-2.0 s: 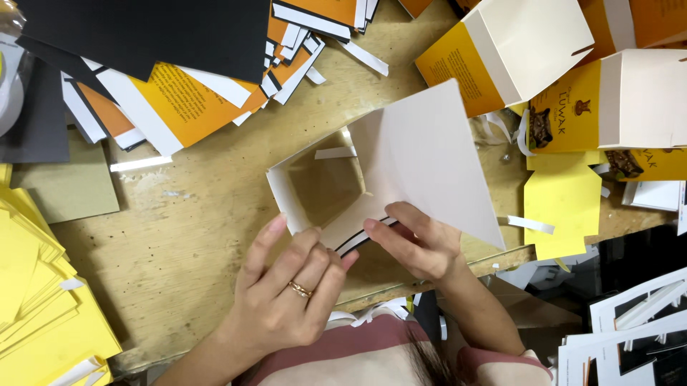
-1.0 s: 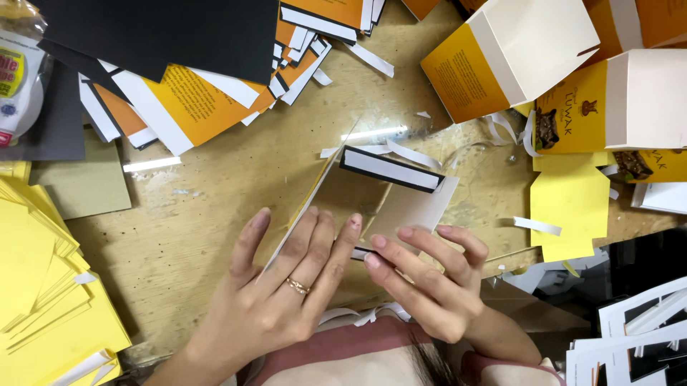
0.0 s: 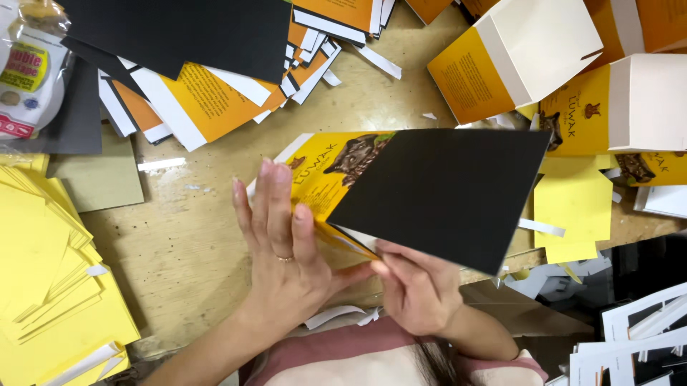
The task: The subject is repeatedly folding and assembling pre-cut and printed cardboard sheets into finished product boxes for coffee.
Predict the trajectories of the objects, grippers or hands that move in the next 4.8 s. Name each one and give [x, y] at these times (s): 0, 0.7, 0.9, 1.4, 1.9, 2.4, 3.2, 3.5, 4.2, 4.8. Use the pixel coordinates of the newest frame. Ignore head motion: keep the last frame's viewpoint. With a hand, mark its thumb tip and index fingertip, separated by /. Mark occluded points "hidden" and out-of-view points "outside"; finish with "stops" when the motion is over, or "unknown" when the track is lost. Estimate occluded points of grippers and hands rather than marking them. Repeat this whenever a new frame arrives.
yellow coffee box with black flap: [360, 193] [347, 176] [338, 166] [337, 165] [330, 162] [347, 217] [333, 258] [332, 247] [368, 219] [371, 223]
white tape backing strip: hidden hidden hidden hidden hidden [404, 238] [377, 227] [368, 205] [482, 171] [420, 145]
left hand: [369, 251]/[306, 207] [359, 197]/[369, 186] [349, 191]/[360, 179] [349, 191]/[364, 180] [345, 189]/[361, 180] [309, 291]/[316, 152] [330, 238]/[360, 223] [322, 224]/[351, 212] [336, 291]/[320, 182] [346, 290]/[341, 221]
right hand: [378, 266]/[381, 252] [374, 241]/[399, 216] [367, 250]/[387, 211] [364, 238]/[386, 201] [380, 228]/[385, 228] [477, 321]/[477, 312] [414, 269]/[418, 262] [415, 239]/[432, 232] [513, 249]/[531, 223] [429, 283]/[420, 221]

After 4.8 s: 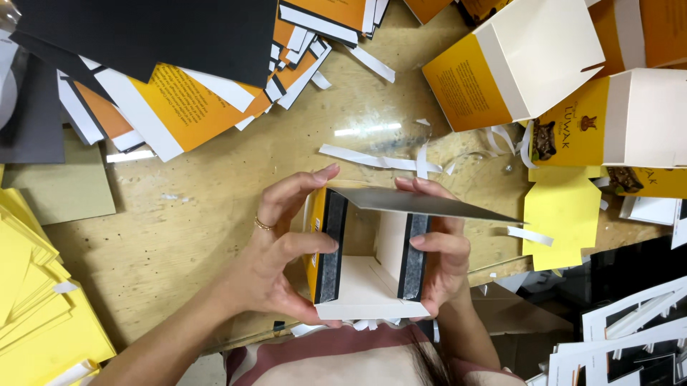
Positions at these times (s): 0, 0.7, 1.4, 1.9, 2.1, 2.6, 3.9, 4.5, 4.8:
white tape backing strip: hidden [367, 293] [371, 297] [370, 298] [372, 293] [380, 291] [383, 291] [385, 291] [376, 291]
left hand: [340, 320]/[336, 249] [348, 303]/[338, 248] [350, 303]/[338, 249] [346, 293]/[337, 251] [353, 307]/[340, 246] [356, 298]/[341, 251] [344, 277]/[342, 257] [344, 274]/[336, 254] [344, 328]/[321, 178]
right hand: [426, 313]/[418, 246] [410, 286]/[422, 247] [413, 287]/[422, 248] [412, 287]/[421, 247] [416, 283]/[427, 242] [424, 272]/[427, 234] [424, 274]/[427, 242] [422, 269]/[438, 239] [435, 254]/[438, 220]

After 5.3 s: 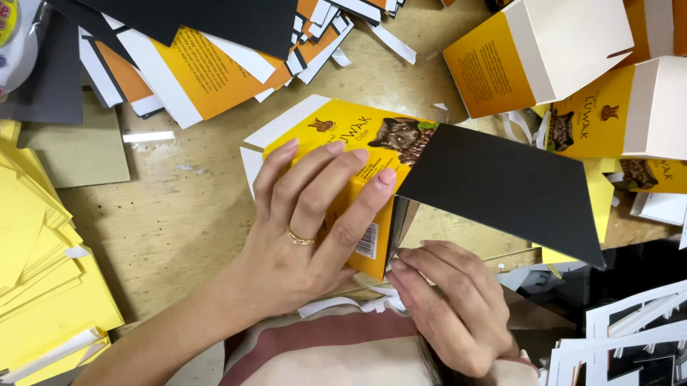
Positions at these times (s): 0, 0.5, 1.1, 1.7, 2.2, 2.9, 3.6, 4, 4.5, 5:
yellow coffee box with black flap: [360, 182] [355, 179] [364, 180] [375, 194] [372, 178] [398, 211] [404, 229] [396, 228] [388, 226] [378, 227]
left hand: [367, 234]/[385, 179] [370, 230]/[378, 181] [378, 208]/[389, 190] [400, 279]/[386, 193] [401, 229]/[401, 229] [384, 280]/[346, 141] [372, 291]/[383, 183] [381, 293]/[381, 196] [375, 286]/[365, 167] [362, 289]/[359, 159]
right hand: [395, 271]/[399, 270] [387, 272]/[394, 268] [398, 267]/[405, 269] [416, 270]/[417, 273] [420, 264]/[416, 267] [481, 335]/[486, 233] [430, 298]/[443, 197] [422, 300]/[440, 203] [435, 298]/[393, 237] [429, 293]/[403, 235]

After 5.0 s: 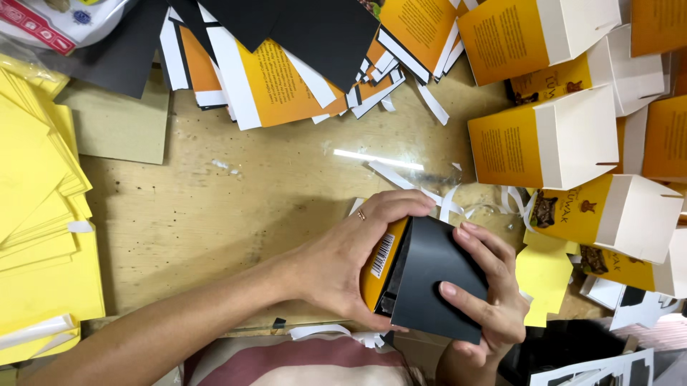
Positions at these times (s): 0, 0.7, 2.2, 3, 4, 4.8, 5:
left hand: [403, 330]/[429, 212] [403, 327]/[426, 223] [405, 334]/[425, 238] [410, 329]/[429, 230] [414, 333]/[436, 240] [416, 329]/[446, 237] [418, 330]/[447, 235]
right hand: [468, 346]/[442, 285] [447, 287]/[417, 282] [438, 343]/[408, 302] [426, 323]/[404, 317] [421, 357]/[434, 274] [404, 354]/[442, 298] [412, 326]/[468, 303]

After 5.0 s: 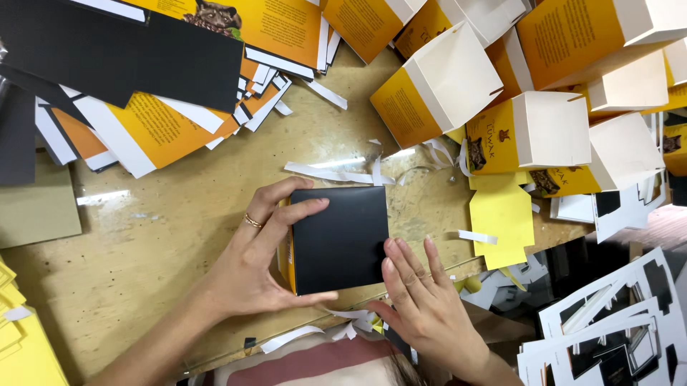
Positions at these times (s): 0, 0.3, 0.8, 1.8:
yellow coffee box with black flap: [338, 239] [344, 267] [296, 288] outside
left hand: [339, 299]/[324, 204] [300, 222]/[327, 200] [295, 190]/[314, 219] [223, 145]/[232, 132]
right hand: [364, 301]/[386, 260] [397, 268]/[415, 282] [329, 320]/[338, 350] outside

